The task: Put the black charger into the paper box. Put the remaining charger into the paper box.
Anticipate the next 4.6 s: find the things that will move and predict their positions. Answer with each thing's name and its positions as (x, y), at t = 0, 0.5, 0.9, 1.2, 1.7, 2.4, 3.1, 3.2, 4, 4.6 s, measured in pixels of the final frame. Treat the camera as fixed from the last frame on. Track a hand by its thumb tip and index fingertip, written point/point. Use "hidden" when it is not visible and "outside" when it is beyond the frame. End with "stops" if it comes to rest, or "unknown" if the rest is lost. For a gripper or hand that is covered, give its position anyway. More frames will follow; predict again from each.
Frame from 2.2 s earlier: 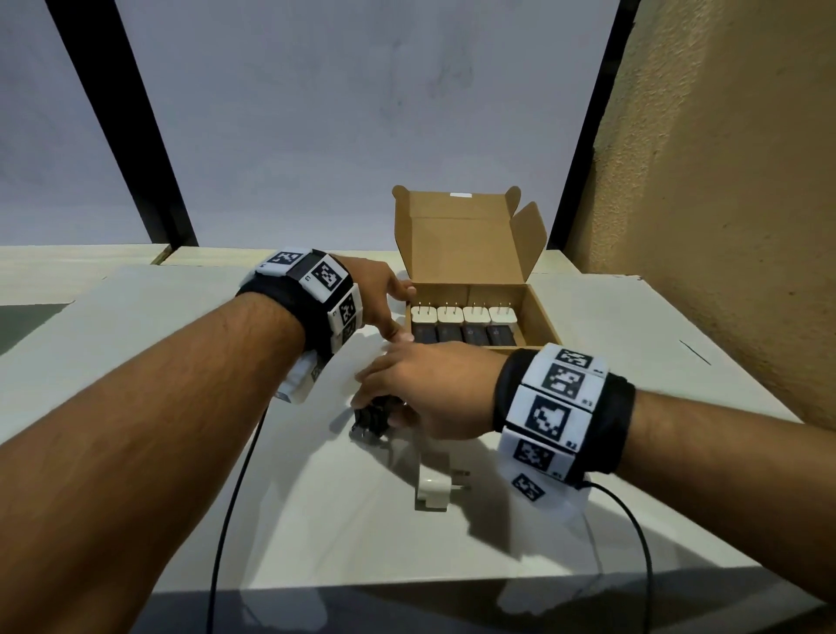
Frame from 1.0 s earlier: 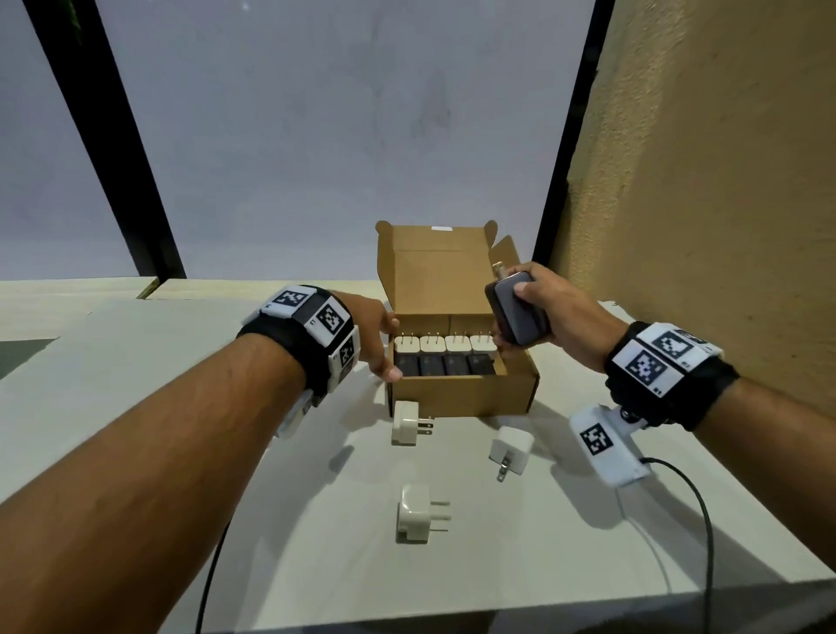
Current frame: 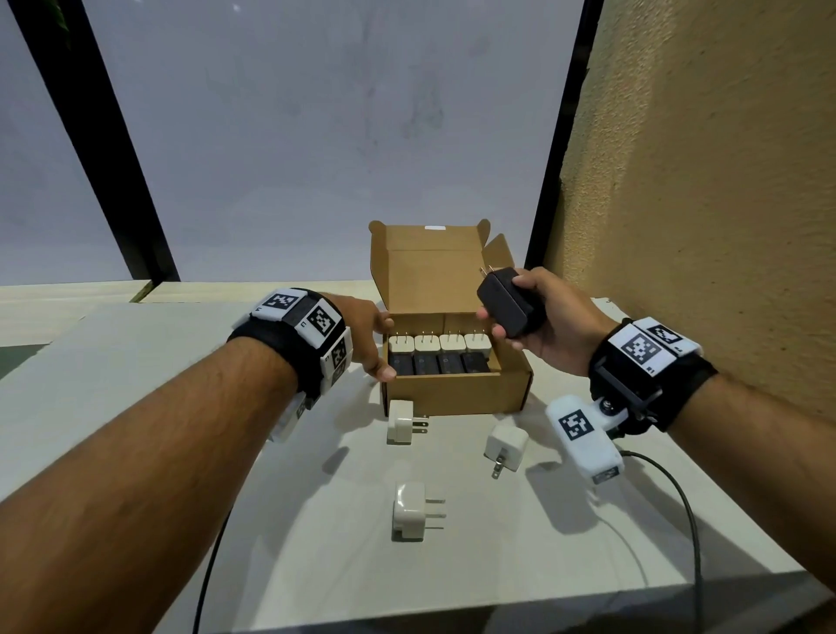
black charger: (509, 302) (499, 289) (506, 296) (514, 304) (499, 325) (494, 338) hidden hidden (498, 362) hidden
white plug adapter: (506, 447) (506, 447) (506, 447) (506, 447) (506, 447) (506, 447) (506, 447) (506, 447) (451, 299) (415, 331)
right hand: (515, 280)/(487, 282) (500, 274)/(487, 261) (487, 323)/(499, 280) (500, 287)/(491, 284) (472, 309)/(491, 294) (476, 319)/(483, 302) (485, 345)/(499, 354) (483, 338)/(486, 337) (429, 275)/(433, 268) (401, 332)/(413, 328)

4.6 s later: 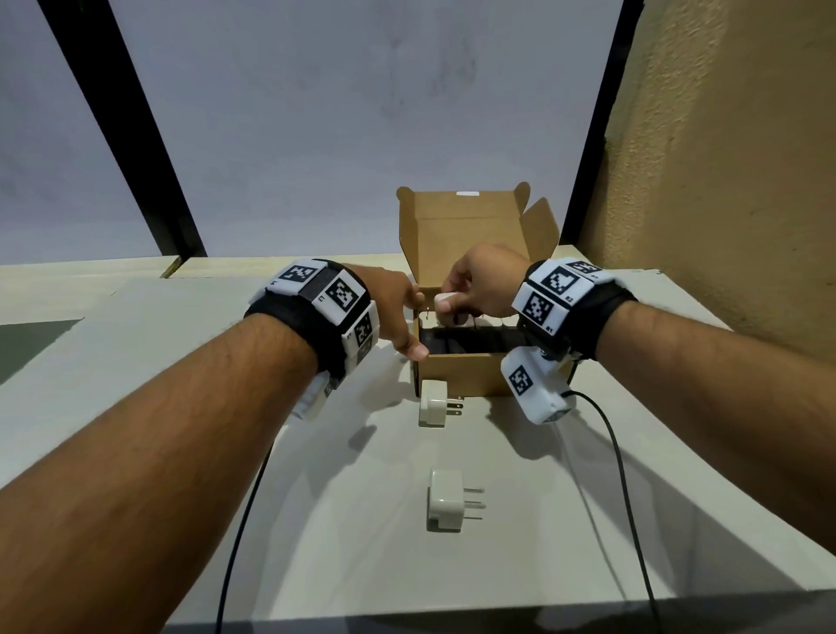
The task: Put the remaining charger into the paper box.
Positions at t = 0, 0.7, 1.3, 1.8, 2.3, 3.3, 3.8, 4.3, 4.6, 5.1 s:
white three-pin plug adapter: (447, 499) (447, 499) (447, 499) (466, 386) (471, 290) (466, 312) stops
white plug adapter: (434, 403) (434, 403) (434, 403) (434, 403) (434, 403) (434, 403) (434, 403) (434, 403) (434, 405) (459, 411)
right hand: (433, 307)/(446, 302) (431, 306)/(437, 304) (423, 390)/(420, 378) (461, 410)/(452, 365) (453, 302)/(475, 277) (458, 317)/(469, 295) (478, 306)/(452, 262) (463, 307)/(453, 298) (421, 413)/(424, 389) (452, 411)/(446, 375)

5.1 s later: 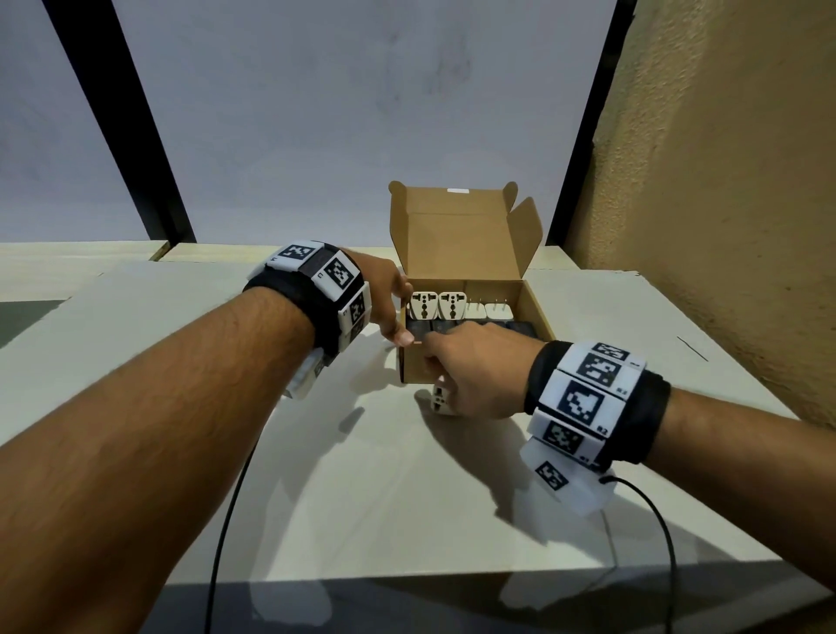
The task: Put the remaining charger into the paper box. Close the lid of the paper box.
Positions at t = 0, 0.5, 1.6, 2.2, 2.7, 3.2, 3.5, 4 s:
white plug adapter: (441, 396) (485, 306) (481, 307) (481, 307) (481, 307) (481, 307) (481, 307) hidden
brown cardboard storage box: (469, 302) (469, 302) (469, 302) (485, 286) (506, 288) (513, 296) (514, 310) (525, 365)
left hand: (415, 337)/(410, 289) (415, 339)/(411, 289) (417, 317)/(403, 273) (390, 191)/(400, 215) (395, 226)/(402, 203) (389, 229)/(407, 220) (391, 258)/(417, 247) (386, 285)/(421, 291)
right hand: (435, 395)/(430, 362) (485, 314)/(485, 294) (490, 275)/(493, 261) (515, 202)/(548, 186) (566, 191)/(549, 201) (556, 217)/(547, 220) (549, 230)/(543, 225) (607, 260)/(526, 296)

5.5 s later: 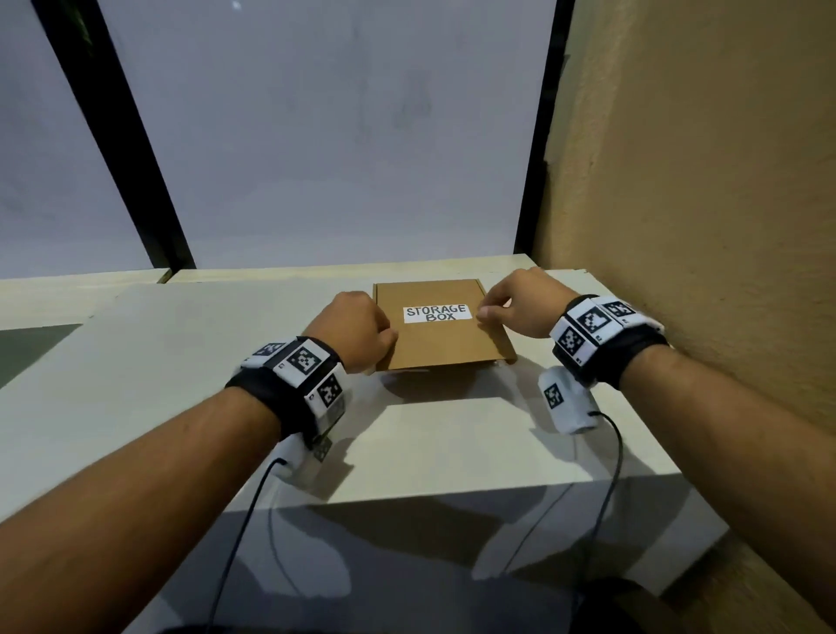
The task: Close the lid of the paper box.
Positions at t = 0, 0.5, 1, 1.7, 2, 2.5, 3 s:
left hand: (394, 325)/(383, 335) (402, 345)/(381, 322) (392, 356)/(382, 354) (395, 364)/(367, 341) (392, 370)/(384, 304) (399, 376)/(376, 342) (393, 358)/(380, 329)
right hand: (481, 309)/(481, 313) (491, 320)/(499, 335) (493, 321)/(497, 342) (487, 324)/(498, 344) (489, 350)/(485, 294) (481, 360)/(477, 309) (476, 350)/(483, 315)

